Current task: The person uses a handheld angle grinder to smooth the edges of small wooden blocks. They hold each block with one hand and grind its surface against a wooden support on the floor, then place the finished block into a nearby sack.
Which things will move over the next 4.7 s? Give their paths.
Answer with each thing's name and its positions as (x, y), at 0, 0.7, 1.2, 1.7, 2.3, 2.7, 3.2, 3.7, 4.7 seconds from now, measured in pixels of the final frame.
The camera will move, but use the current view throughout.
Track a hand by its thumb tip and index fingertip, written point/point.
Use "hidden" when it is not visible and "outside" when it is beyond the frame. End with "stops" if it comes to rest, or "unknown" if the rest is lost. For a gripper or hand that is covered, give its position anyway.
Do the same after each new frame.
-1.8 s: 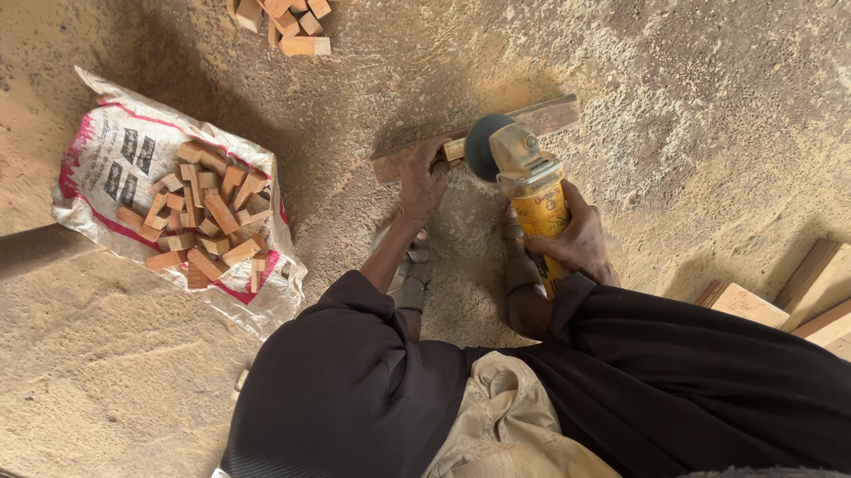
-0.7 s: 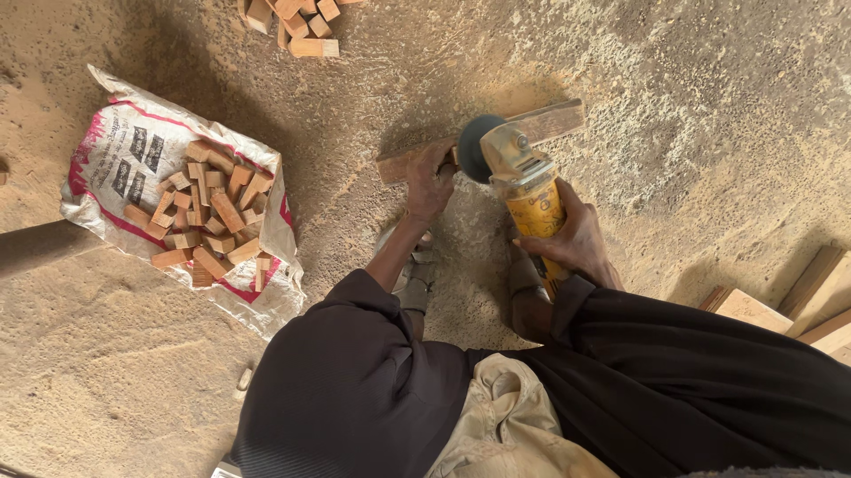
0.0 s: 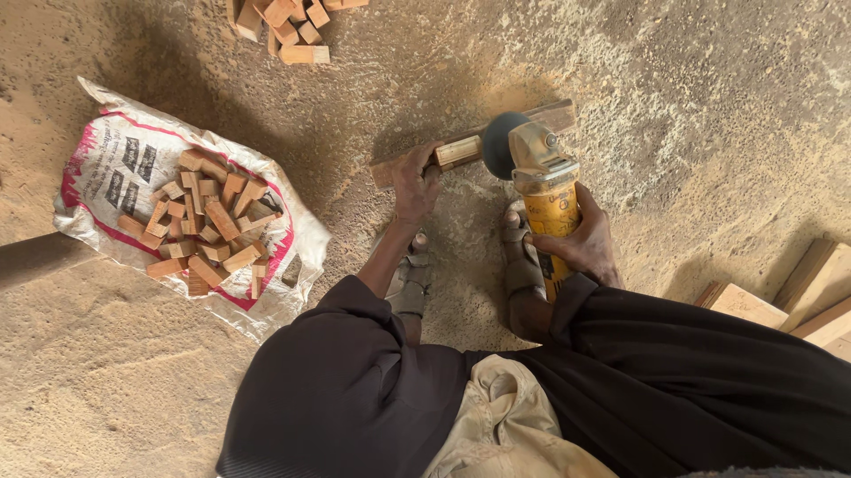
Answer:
yellow angle grinder: (547, 187) (543, 196) (557, 206) (541, 205) (515, 184) (502, 195) (507, 192) (526, 190) (536, 183)
small notched wooden block: (457, 151) (457, 163) (453, 165) (452, 165) (442, 157) (434, 165) (436, 162) (448, 158) (435, 153)
left hand: (431, 168)/(439, 140) (447, 176)/(442, 153) (451, 178)/(443, 162) (443, 174)/(442, 156) (427, 176)/(433, 152) (430, 170)/(438, 149) (434, 169)/(442, 146) (432, 171)/(440, 146) (427, 165)/(425, 144)
right hand: (530, 239)/(550, 188) (531, 249)/(555, 192) (541, 254)/(566, 203) (524, 251)/(546, 205) (504, 241)/(525, 189) (500, 247)/(516, 190) (502, 244)/(523, 183) (515, 243)/(538, 184) (522, 235)/(543, 183)

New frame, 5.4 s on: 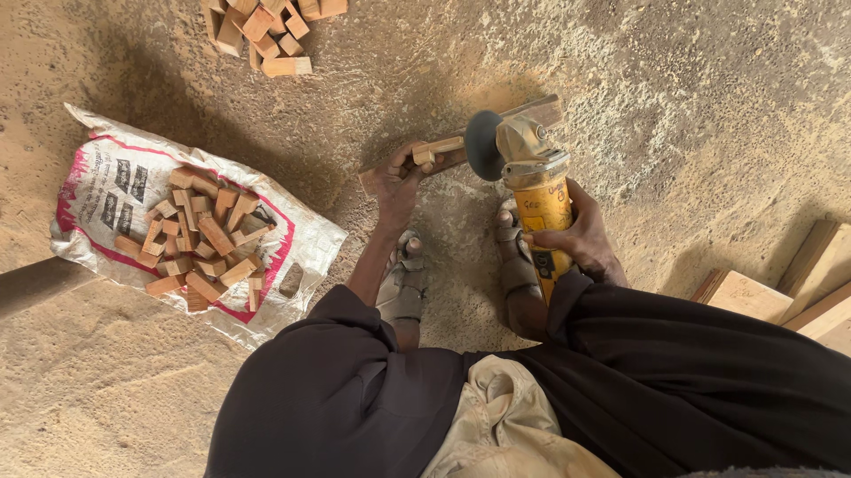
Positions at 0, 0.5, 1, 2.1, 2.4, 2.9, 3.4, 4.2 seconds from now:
yellow angle grinder: (536, 182) (533, 183) (534, 184) (546, 188) (545, 185) (540, 186) (524, 186) (512, 186)
right hand: (532, 237)/(538, 183) (533, 237)/(533, 190) (536, 239)/(534, 187) (535, 245)/(546, 192) (533, 240)/(550, 185) (528, 240)/(544, 185) (517, 240)/(535, 180) (509, 241)/(529, 178)

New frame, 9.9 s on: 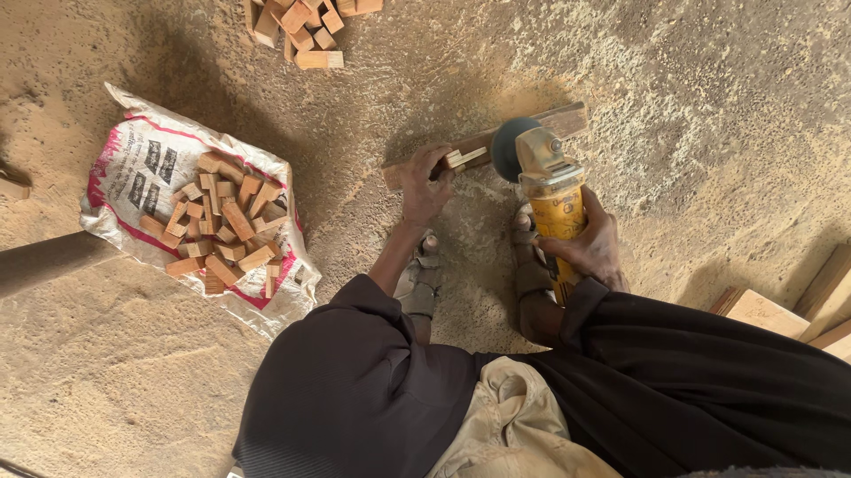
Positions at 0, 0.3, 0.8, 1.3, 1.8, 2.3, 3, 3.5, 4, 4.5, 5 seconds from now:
yellow angle grinder: (552, 191) (554, 191) (560, 192) (570, 192) (569, 191) (555, 197) (547, 196) (549, 194) (558, 192) stops
small notched wooden block: (465, 158) (456, 150) (448, 151) (454, 146) (453, 145) (470, 151) stops
left hand: (451, 168)/(451, 145) (455, 159)/(445, 135) (462, 159)/(450, 128) (459, 144)/(461, 125) (444, 158)/(448, 130) (462, 158)/(469, 134) (462, 162)/(473, 137) (465, 165)/(474, 141) (469, 163)/(479, 147) (448, 164)/(463, 141) (454, 158)/(468, 141)

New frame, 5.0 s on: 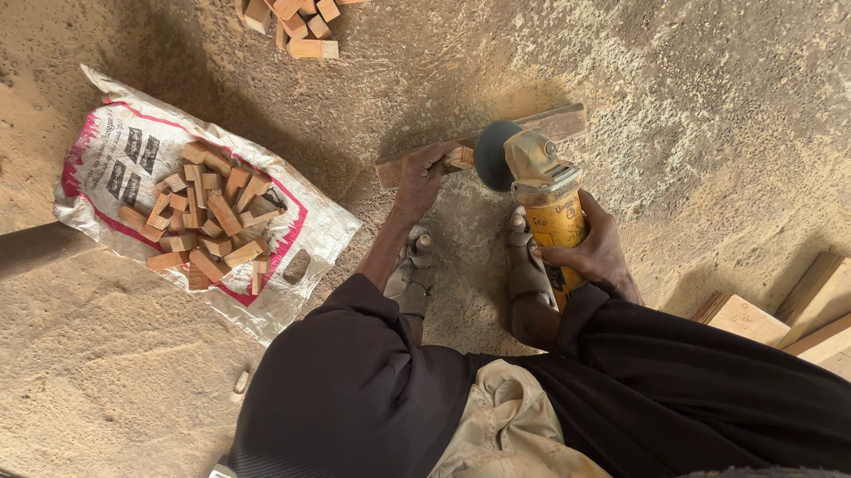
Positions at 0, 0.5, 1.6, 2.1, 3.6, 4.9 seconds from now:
small notched wooden block: (460, 158) (461, 161) (459, 157) (457, 160) (419, 147) (460, 157)
left hand: (447, 159)/(461, 143) (451, 161)/(464, 146) (448, 155)/(462, 140) (450, 159)/(465, 144) (417, 158)/(418, 145) (449, 170)/(456, 144)
right hand: (538, 252)/(553, 199) (540, 251)/(554, 193) (544, 252)/(559, 195) (541, 253)/(557, 197) (520, 252)/(567, 192) (533, 250)/(556, 193)

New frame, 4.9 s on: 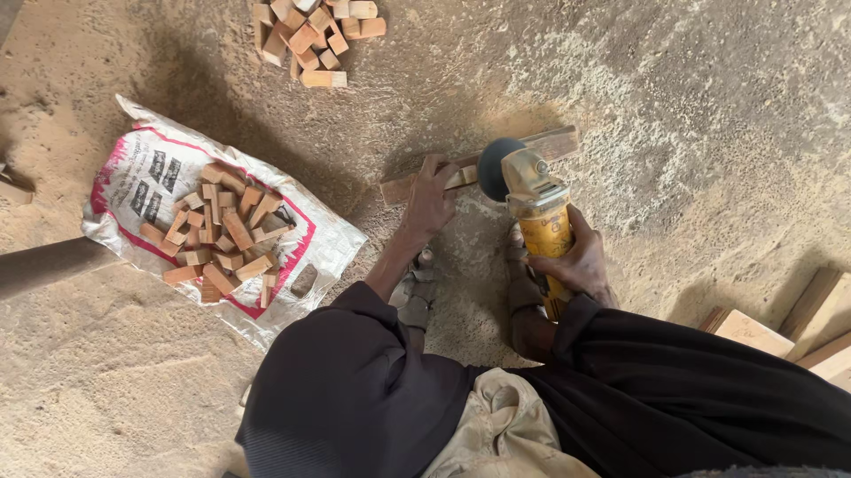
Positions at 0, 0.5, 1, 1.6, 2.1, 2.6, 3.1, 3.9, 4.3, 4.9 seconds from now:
yellow angle grinder: (539, 210) (523, 212) (519, 210) (523, 206) (538, 207) (543, 212) (536, 215) (524, 214) (525, 213) (520, 204)
small notched wooden block: (461, 177) (452, 176) (449, 175) (451, 175) (446, 172) (443, 178) (460, 175) stops
left hand: (452, 189)/(458, 165) (445, 184)/(451, 166) (447, 183)/(452, 167) (451, 181)/(452, 165) (459, 187)/(441, 157) (436, 191)/(455, 155) (438, 185)/(445, 165) (443, 188)/(451, 168) stops

